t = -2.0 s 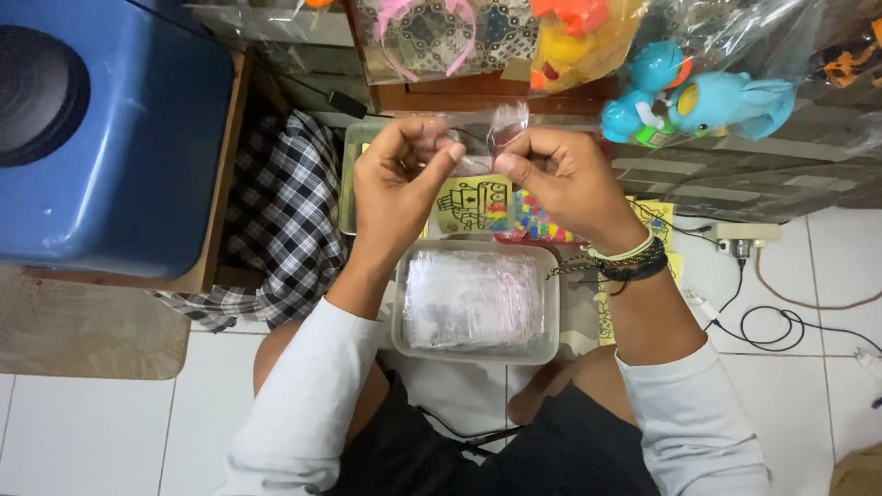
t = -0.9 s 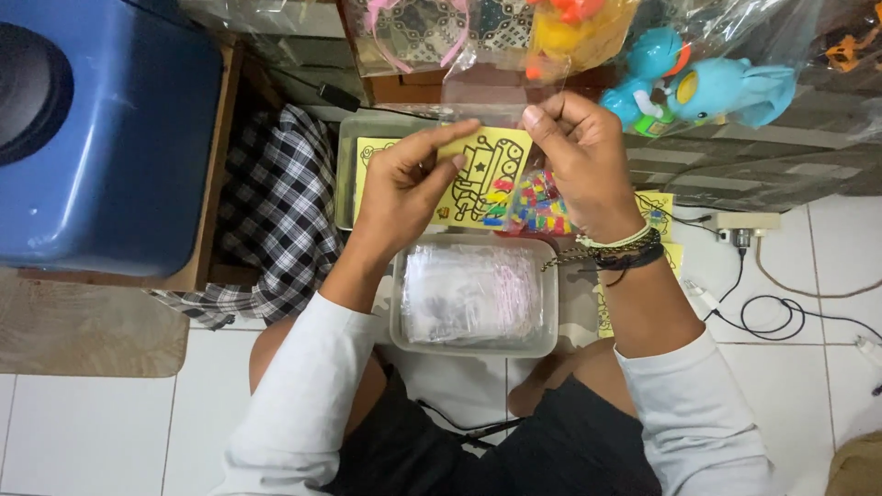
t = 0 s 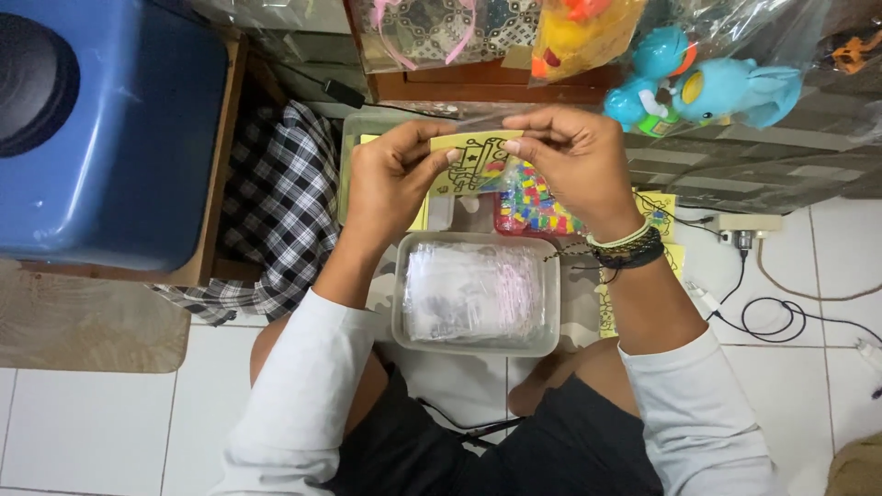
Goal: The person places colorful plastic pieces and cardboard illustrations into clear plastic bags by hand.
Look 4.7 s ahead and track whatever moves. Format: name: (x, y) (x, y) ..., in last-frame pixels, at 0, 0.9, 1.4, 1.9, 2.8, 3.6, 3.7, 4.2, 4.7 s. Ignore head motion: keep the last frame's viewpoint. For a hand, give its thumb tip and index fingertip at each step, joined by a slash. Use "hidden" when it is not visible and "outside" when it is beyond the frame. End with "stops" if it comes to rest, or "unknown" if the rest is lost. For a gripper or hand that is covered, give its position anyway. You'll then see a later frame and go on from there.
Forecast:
clear bag with yellow robot card and colorful pieces: (473, 161) (488, 170) (474, 151) (516, 162) (705, 212) (599, 206) (597, 206) (612, 204) (612, 204)
left hand: (455, 153)/(456, 129) (458, 160)/(449, 174) (453, 151)/(451, 143) (493, 171)/(481, 185) (442, 295)/(438, 269) (444, 300)/(448, 267) (440, 295)/(448, 264) (453, 286)/(457, 264) (463, 254)/(459, 248)
right hand: (506, 145)/(508, 120) (525, 127)/(532, 125) (507, 162)/(506, 117) (550, 174)/(556, 157) (716, 216)/(732, 218) (614, 210)/(623, 214) (612, 208)/(625, 210) (648, 164)/(650, 153) (497, 241)/(500, 204)

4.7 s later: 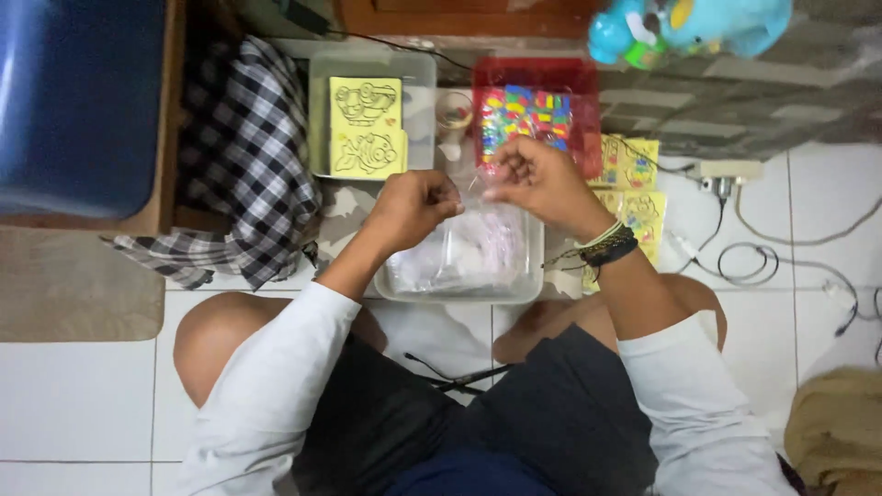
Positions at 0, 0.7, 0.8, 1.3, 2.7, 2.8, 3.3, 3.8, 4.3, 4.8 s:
empty clear plastic bag: (475, 200) (546, 159) (547, 157) (489, 165) (311, 60) (306, 61) (334, 39) (455, 129) (458, 159) (456, 163)
yellow fish illustration card: (367, 153) (367, 153) (367, 153) (367, 153) hidden hidden (458, 58) (559, 3) (498, 55) (504, 44)
left hand: (454, 212)/(450, 206) (430, 250)/(439, 237) (422, 219)/(430, 210) (491, 203)/(497, 193) (304, 78)/(291, 61) (300, 75)/(285, 61) (344, 93)/(336, 78) (449, 133)/(445, 123) (450, 169)/(449, 156) (452, 169)/(465, 142)
right hand: (489, 196)/(492, 156) (559, 118)/(563, 112) (564, 119)/(567, 112) (512, 132)/(511, 114) (384, 148)/(394, 128) (387, 136)/(399, 128) (502, 87)/(505, 53) (562, 71)/outside (514, 112)/outside (516, 103)/outside

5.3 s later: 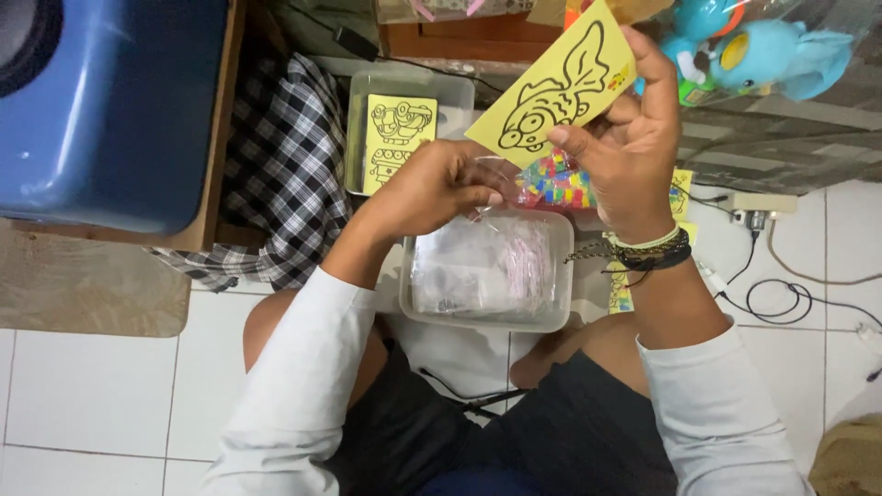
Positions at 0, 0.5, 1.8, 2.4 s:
empty clear plastic bag: (492, 190) (486, 160) (491, 188) (486, 190)
yellow fish illustration card: (554, 91) (571, 84) (548, 108) (552, 103)
left hand: (495, 202)/(510, 177) (488, 187)/(509, 158) (500, 172)/(506, 166) (491, 171)/(501, 163)
right hand: (551, 138)/(620, 40) (580, 123)/(641, 33) (576, 121)/(605, 56) (579, 118)/(608, 56)

